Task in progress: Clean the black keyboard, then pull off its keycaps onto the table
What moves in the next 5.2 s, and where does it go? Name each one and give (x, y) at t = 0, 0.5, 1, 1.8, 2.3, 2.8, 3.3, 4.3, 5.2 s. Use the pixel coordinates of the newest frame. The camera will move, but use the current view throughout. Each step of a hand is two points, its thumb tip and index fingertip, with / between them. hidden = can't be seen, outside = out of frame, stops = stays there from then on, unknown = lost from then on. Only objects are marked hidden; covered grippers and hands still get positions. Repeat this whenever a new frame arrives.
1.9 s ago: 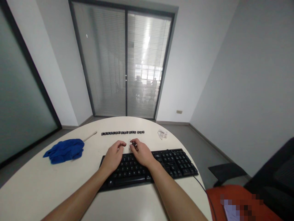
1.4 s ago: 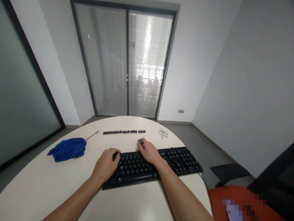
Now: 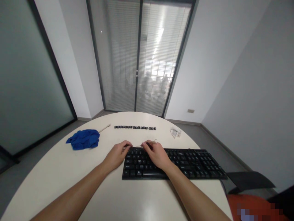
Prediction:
wire keycap puller with black handle: (147, 144) (150, 142) (144, 145) (142, 144) (142, 143) (142, 144) (140, 146) (138, 147) (135, 143)
left hand: (131, 146)/(133, 147) (130, 153)/(132, 149) (130, 148)/(133, 148) (128, 153)/(129, 152) (128, 154)/(129, 153) (128, 154)/(129, 153) (126, 153)/(130, 151) (125, 153)/(130, 151) (128, 149)/(130, 149)
right hand: (143, 143)/(143, 150) (144, 141)/(145, 142) (138, 145)/(136, 148) (140, 143)/(138, 148) (139, 143)/(141, 152) (139, 143)/(141, 153) (136, 148)/(133, 148) (136, 147)/(133, 149) (133, 146)/(134, 151)

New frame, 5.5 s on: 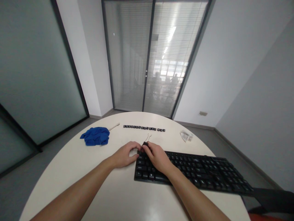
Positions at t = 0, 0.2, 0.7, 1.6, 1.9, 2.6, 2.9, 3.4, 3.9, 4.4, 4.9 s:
wire keycap puller with black handle: (146, 144) (147, 143) (150, 142) (151, 144) (151, 144) (151, 145) (151, 146) (151, 146) (152, 144) (154, 142) (155, 142)
black keycap: hidden hidden (140, 151) (141, 146) (141, 146) (141, 145) (140, 144) (141, 147) (142, 148) (144, 148) (130, 138)
left hand: (138, 155)/(141, 152) (139, 154)/(142, 153) (141, 154)/(142, 151) (140, 149)/(141, 144) (140, 149)/(140, 144) (140, 149)/(140, 143) (140, 148)/(140, 143) (141, 151)/(141, 144) (142, 151)/(144, 147) (144, 149)/(146, 146) (131, 140)/(132, 136)
right hand: (143, 146)/(145, 152) (144, 145)/(144, 151) (148, 141)/(145, 144) (146, 143)/(143, 143) (145, 144)/(141, 144) (145, 145)/(141, 144) (145, 145)/(142, 144) (145, 146)/(141, 145) (146, 145)/(142, 146) (147, 143)/(144, 148) (149, 142)/(148, 142)

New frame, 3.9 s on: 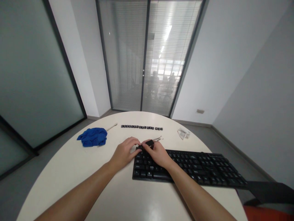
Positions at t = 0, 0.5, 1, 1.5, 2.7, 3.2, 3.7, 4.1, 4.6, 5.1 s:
wire keycap puller with black handle: (150, 143) (151, 140) (152, 141) (156, 144) stops
black keycap: (140, 147) (142, 146) (128, 137) (124, 139) (120, 127) stops
left hand: (140, 149)/(141, 146) (141, 148)/(144, 145) (129, 139)/(130, 135) (124, 141)/(125, 139) (121, 129)/(120, 129) (122, 130)/(120, 128) (138, 149)/(140, 141) (138, 153)/(142, 146) stops
right hand: (143, 143)/(140, 145) (144, 142)/(142, 147) (147, 141)/(145, 141) (152, 144)/(150, 146) (152, 143)/(150, 146) (152, 144)/(150, 146) (150, 143)/(146, 143) (150, 143)/(145, 146) (148, 144)/(146, 149) (149, 144)/(148, 147)

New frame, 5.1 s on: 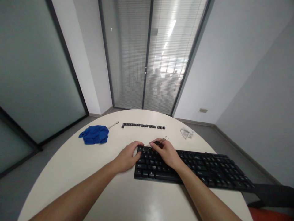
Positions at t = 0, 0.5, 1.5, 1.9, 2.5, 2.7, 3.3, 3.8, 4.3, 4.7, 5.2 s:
wire keycap puller with black handle: (157, 144) (154, 145) (154, 142) (153, 142) (151, 146) (150, 146) (147, 146) (149, 143) stops
right hand: (151, 143)/(150, 146) (153, 140)/(151, 147) (152, 142)/(152, 146) (151, 142)/(151, 146) (148, 147)/(146, 149) (148, 148)/(146, 149) (146, 149)/(143, 150) (149, 144)/(148, 149) (150, 143)/(148, 145) (149, 145)/(147, 146) (149, 145)/(149, 148)

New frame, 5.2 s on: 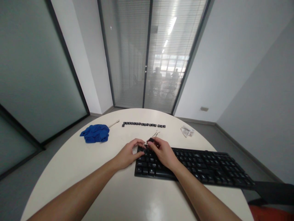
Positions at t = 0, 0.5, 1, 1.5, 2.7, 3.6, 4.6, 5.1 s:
wire keycap puller with black handle: (151, 141) (151, 140) (153, 138) (153, 138) stops
black keycap: (145, 147) (146, 147) (148, 147) (148, 148) (133, 141) (128, 126) stops
left hand: (144, 153)/(145, 144) (144, 152)/(144, 146) (145, 152)/(147, 147) (144, 153)/(147, 151) (132, 143)/(133, 141) (128, 128)/(129, 128) (126, 126)/(128, 125) (139, 137)/(141, 133)
right hand: (149, 143)/(149, 146) (150, 141)/(148, 144) (151, 140)/(149, 140) (151, 140)/(150, 140) (155, 138)/(153, 141) stops

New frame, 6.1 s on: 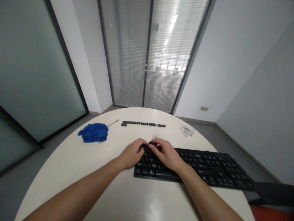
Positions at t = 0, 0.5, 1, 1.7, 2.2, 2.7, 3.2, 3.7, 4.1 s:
wire keycap puller with black handle: (153, 143) (155, 142) (154, 142) (155, 141) (155, 141) (156, 141) stops
black keycap: hidden hidden hidden hidden hidden hidden (151, 148) (147, 144) (146, 142)
left hand: (143, 148)/(148, 147) (145, 149)/(149, 147) (146, 151)/(148, 148) (146, 151)/(148, 150) (146, 151)/(148, 149) (147, 151)/(148, 149) (147, 152)/(149, 148) (146, 146)/(147, 143) (147, 145)/(147, 140)
right hand: (150, 145)/(151, 149) (152, 145)/(150, 145) (153, 141)/(150, 145) (154, 139)/(150, 143) (155, 138)/(151, 142) (156, 137)/(152, 141) (157, 136)/(152, 139) (152, 141)/(150, 143) (152, 141)/(148, 140)

